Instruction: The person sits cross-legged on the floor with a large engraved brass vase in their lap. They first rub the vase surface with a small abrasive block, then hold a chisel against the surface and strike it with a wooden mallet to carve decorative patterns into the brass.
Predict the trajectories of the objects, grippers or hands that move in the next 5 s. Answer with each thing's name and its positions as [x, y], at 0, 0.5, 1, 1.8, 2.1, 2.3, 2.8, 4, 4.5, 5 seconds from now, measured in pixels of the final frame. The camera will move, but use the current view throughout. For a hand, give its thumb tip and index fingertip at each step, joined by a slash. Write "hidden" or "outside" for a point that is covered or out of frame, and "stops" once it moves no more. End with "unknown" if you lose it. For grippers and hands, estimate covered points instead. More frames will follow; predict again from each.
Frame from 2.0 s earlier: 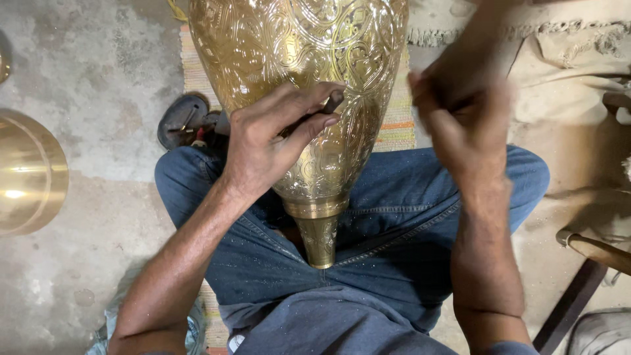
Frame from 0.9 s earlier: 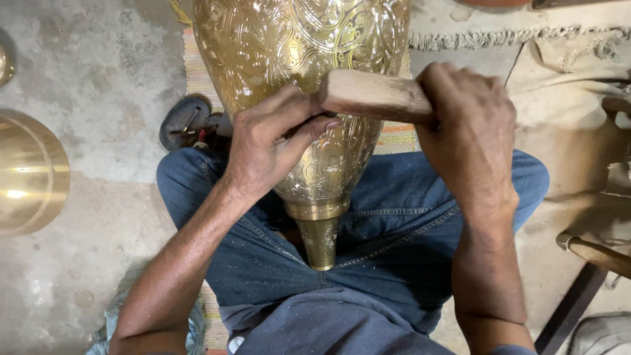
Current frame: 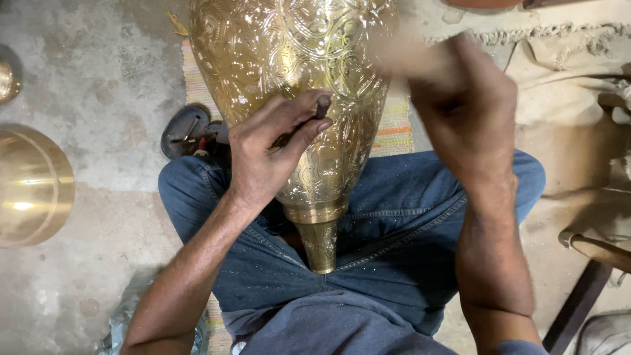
wooden mallet stick: [434, 67] [421, 73] [404, 52] [394, 39] [387, 35] [418, 22] [441, 27] [396, 71] [407, 63] [408, 64]
small metal chisel: [322, 106] [315, 103] [305, 110] [304, 102] [304, 101] [306, 102] [308, 104] hidden [311, 107] [251, 98]
left hand: [321, 129]/[315, 106] [318, 123]/[309, 96] [310, 124]/[296, 112] [311, 120]/[299, 103] [312, 120]/[301, 105] [314, 121]/[300, 100] [313, 121]/[301, 103] [314, 124]/[301, 104] [315, 127]/[304, 105] [275, 108]/[257, 84]
right hand: [410, 81]/[431, 69] [419, 79]/[431, 55] [405, 43]/[408, 31] [388, 48]/[403, 41] [391, 53]/[405, 32] [392, 55]/[412, 31] [392, 48]/[408, 37] [396, 61]/[410, 54] [393, 78]/[407, 64] [410, 74]/[425, 65]

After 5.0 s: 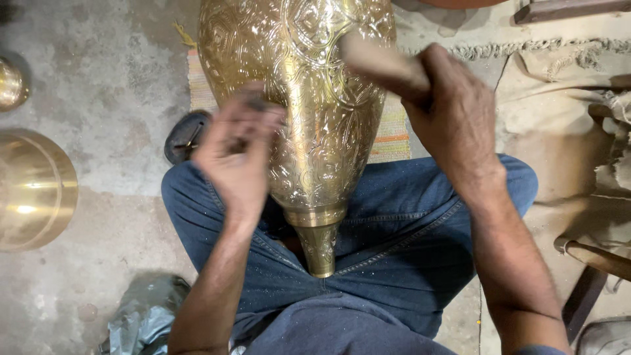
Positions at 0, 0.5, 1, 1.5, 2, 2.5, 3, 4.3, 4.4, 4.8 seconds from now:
wooden mallet stick: [404, 75] [407, 87] [398, 109] [381, 105] [381, 66] [365, 67] [393, 76] [377, 59] [394, 80] [376, 53]
small metal chisel: [256, 105] [299, 92] [258, 127] [286, 123] [293, 127] hidden hidden [292, 118] stops
left hand: [279, 114]/[262, 92] [306, 110]/[294, 82] [274, 139]/[250, 113] [297, 136]/[279, 112] [305, 137]/[286, 117] [304, 138]/[287, 127] [303, 135]/[285, 119] [303, 132]/[287, 116] stops
right hand: [406, 84]/[421, 76] [403, 109]/[420, 94] [390, 116]/[408, 104] [388, 122]/[398, 102] [385, 64]/[383, 41] [383, 63]/[384, 52] [381, 72]/[386, 57] [370, 75]/[383, 50] [372, 72]/[384, 54] [370, 76]/[384, 48]

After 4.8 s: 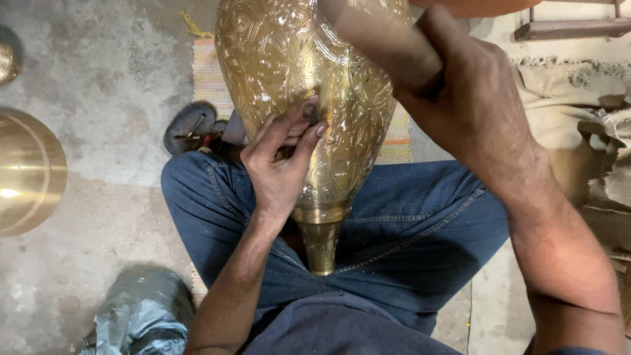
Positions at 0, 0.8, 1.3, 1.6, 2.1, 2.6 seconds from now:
wooden mallet stick: [404, 55] [409, 48] [399, 72] [395, 85] [412, 88] [406, 87]
right hand: [395, 77]/[413, 51] [400, 72]/[412, 43] [394, 69]/[406, 45] [397, 75]/[404, 52] [397, 78]/[405, 64] [386, 84]/[402, 69]

